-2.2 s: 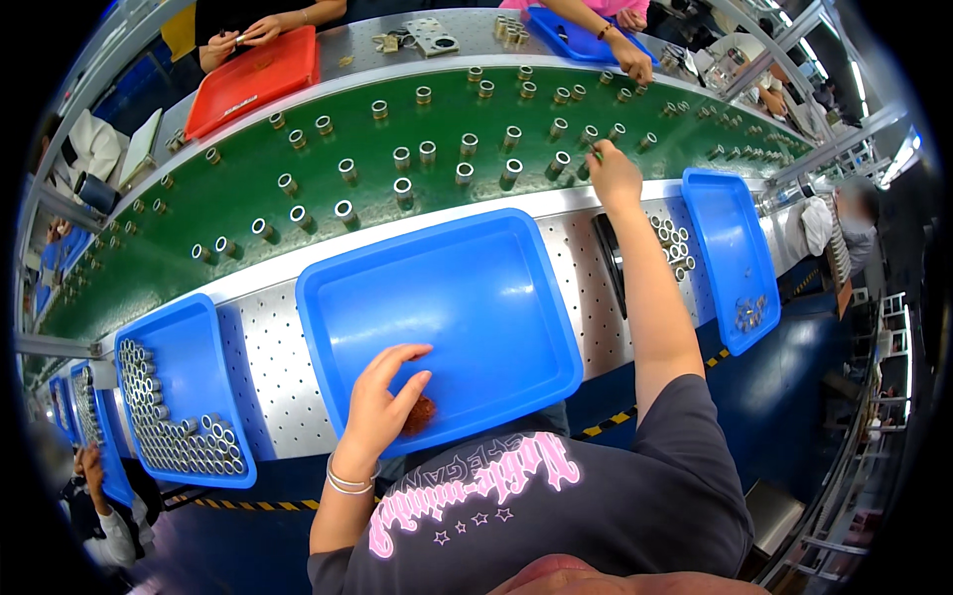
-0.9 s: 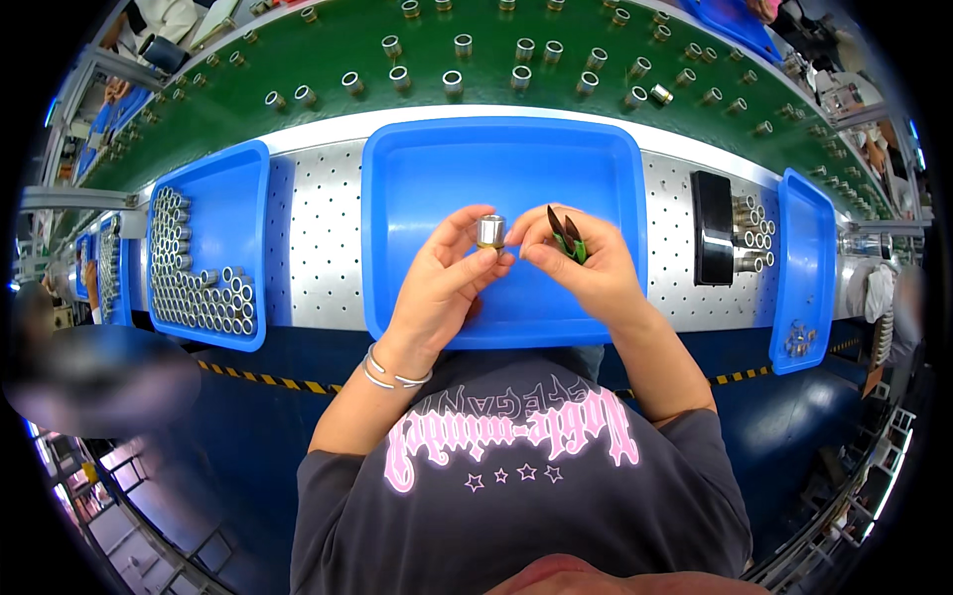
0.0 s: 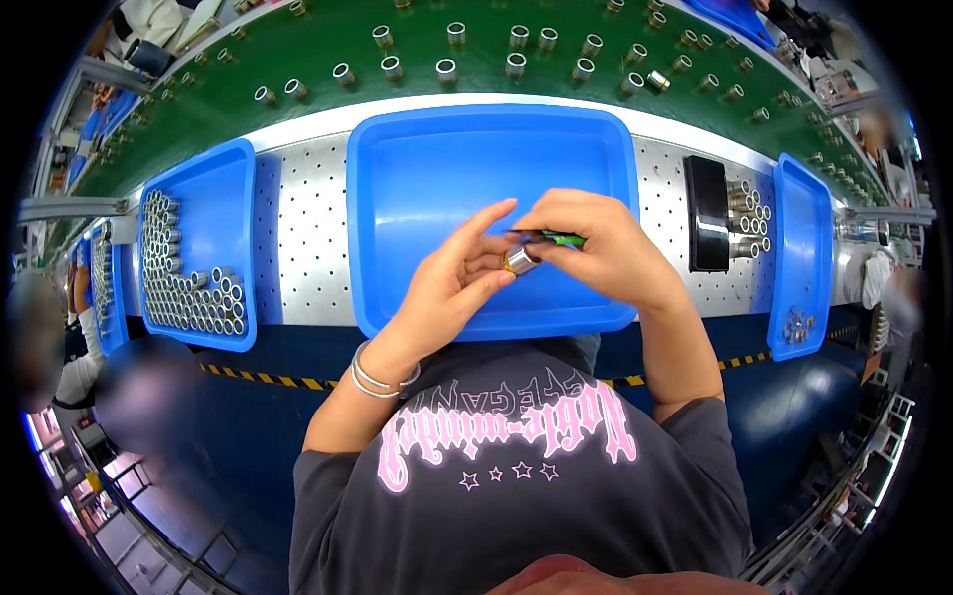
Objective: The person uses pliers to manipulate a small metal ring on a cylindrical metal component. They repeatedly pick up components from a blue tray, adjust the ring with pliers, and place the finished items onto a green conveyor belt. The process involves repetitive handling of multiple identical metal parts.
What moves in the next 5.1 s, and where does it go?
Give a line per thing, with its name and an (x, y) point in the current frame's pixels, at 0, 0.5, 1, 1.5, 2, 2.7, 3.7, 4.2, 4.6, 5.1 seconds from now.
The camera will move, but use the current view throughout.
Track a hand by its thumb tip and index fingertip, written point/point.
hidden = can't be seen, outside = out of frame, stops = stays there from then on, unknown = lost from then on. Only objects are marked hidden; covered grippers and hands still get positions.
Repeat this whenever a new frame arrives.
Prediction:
green-handled snips: (555, 238) (575, 205) (594, 147) (656, 193) (569, 159) (530, 231) (537, 229) (545, 221) (548, 232) (532, 235)
metal cylinder with yellow ring: (520, 260) (505, 233) (511, 236) (482, 218) (478, 211) (475, 213) (479, 214) (482, 218) (487, 230) (471, 214)
left hand: (509, 272)/(506, 205) (500, 253)/(501, 208) (503, 255)/(500, 200) (482, 235)/(478, 194) (476, 231)/(472, 189) (477, 235)/(468, 191) (478, 229)/(475, 191) (483, 236)/(482, 194) (490, 246)/(490, 202) (480, 232)/(471, 188)
right hand: (536, 245)/(528, 229) (541, 217)/(544, 218) (564, 152)/(561, 160) (607, 200)/(603, 202) (553, 175)/(538, 155) (515, 235)/(514, 219) (519, 234)/(516, 214) (518, 219)/(518, 211) (526, 232)/(523, 214) (517, 245)/(519, 219)

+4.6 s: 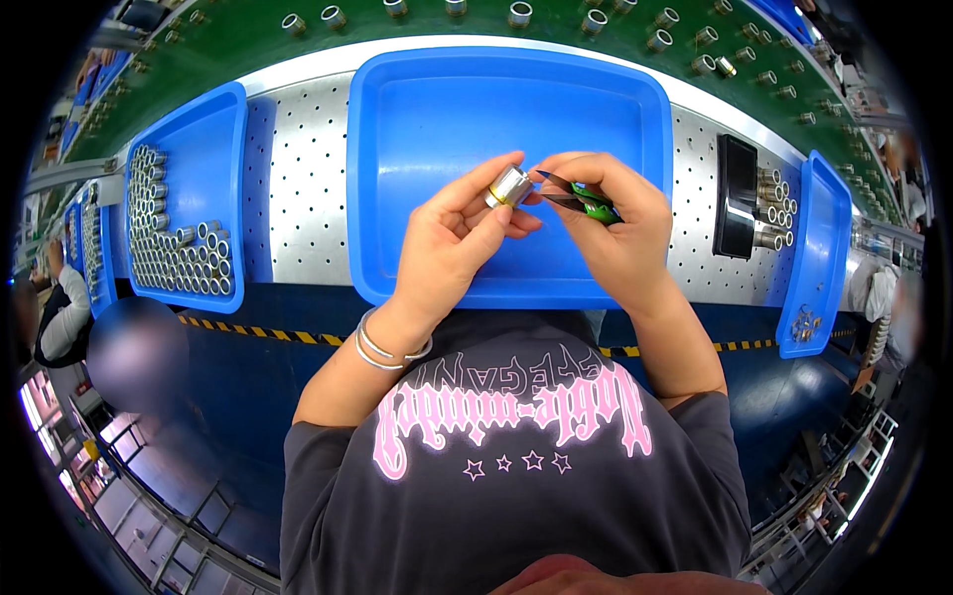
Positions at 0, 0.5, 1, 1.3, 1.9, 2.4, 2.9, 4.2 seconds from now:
green-handled snips: (581, 199) (562, 202) (564, 203) (582, 192) (564, 201) (582, 194) (572, 178) hidden
metal cylinder with yellow ring: (508, 189) (492, 170) (501, 177) (505, 180) (503, 177) (511, 184) (519, 197) hidden
left hand: (510, 208)/(514, 157) (502, 192)/(493, 140) (511, 205)/(500, 144) (515, 209)/(505, 150) (515, 208)/(500, 146) (522, 220)/(507, 155) (529, 235)/(519, 166) (493, 222)/(502, 179)
right hand: (555, 196)/(553, 176) (544, 211)/(548, 181) (541, 206)/(542, 186) (545, 197)/(553, 164) (543, 209)/(547, 188) (550, 200)/(553, 179) (546, 188)/(534, 180) (744, 87)/(748, 77)

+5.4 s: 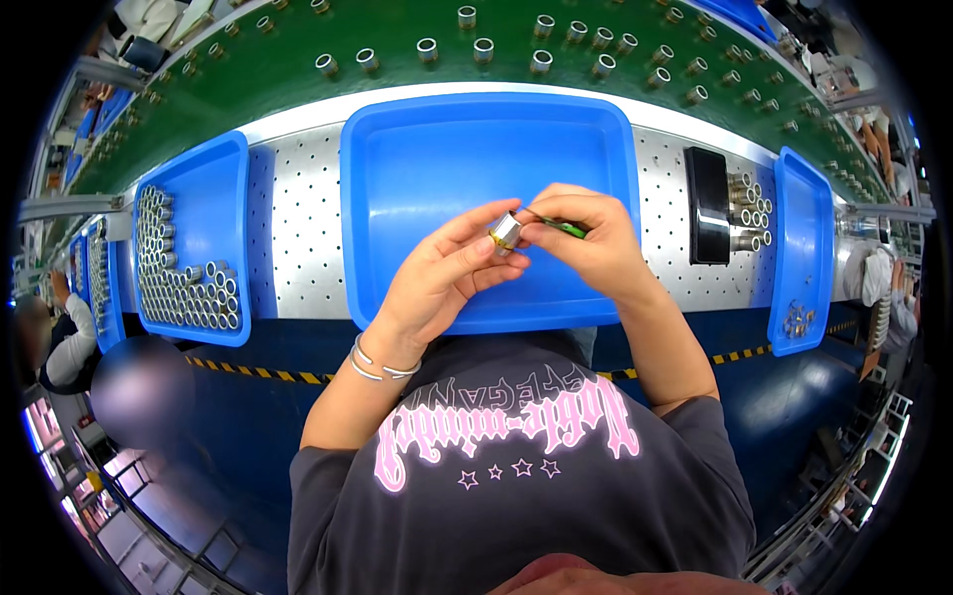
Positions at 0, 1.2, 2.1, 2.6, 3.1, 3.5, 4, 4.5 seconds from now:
green-handled snips: (557, 225) (554, 229) (526, 218) (571, 150) (596, 178) (565, 167) (524, 222) (527, 226)
metal cylinder with yellow ring: (505, 232) (472, 216) (479, 221) (480, 222) (470, 211) (454, 202) (456, 206) (463, 210)
left hand: (493, 240)/(507, 201) (491, 239)/(485, 189) (500, 246)/(496, 198) (498, 246)/(496, 192) (490, 236)/(486, 190) (476, 223)/(471, 180) (476, 228)/(470, 183) (482, 233)/(474, 186)
right hand: (529, 233)/(525, 224) (530, 235)/(533, 214) (526, 218)/(514, 199) (546, 154)/(551, 148) (562, 200)/(559, 191) (548, 192)/(540, 159) (515, 231)/(519, 214) (518, 235)/(520, 218)

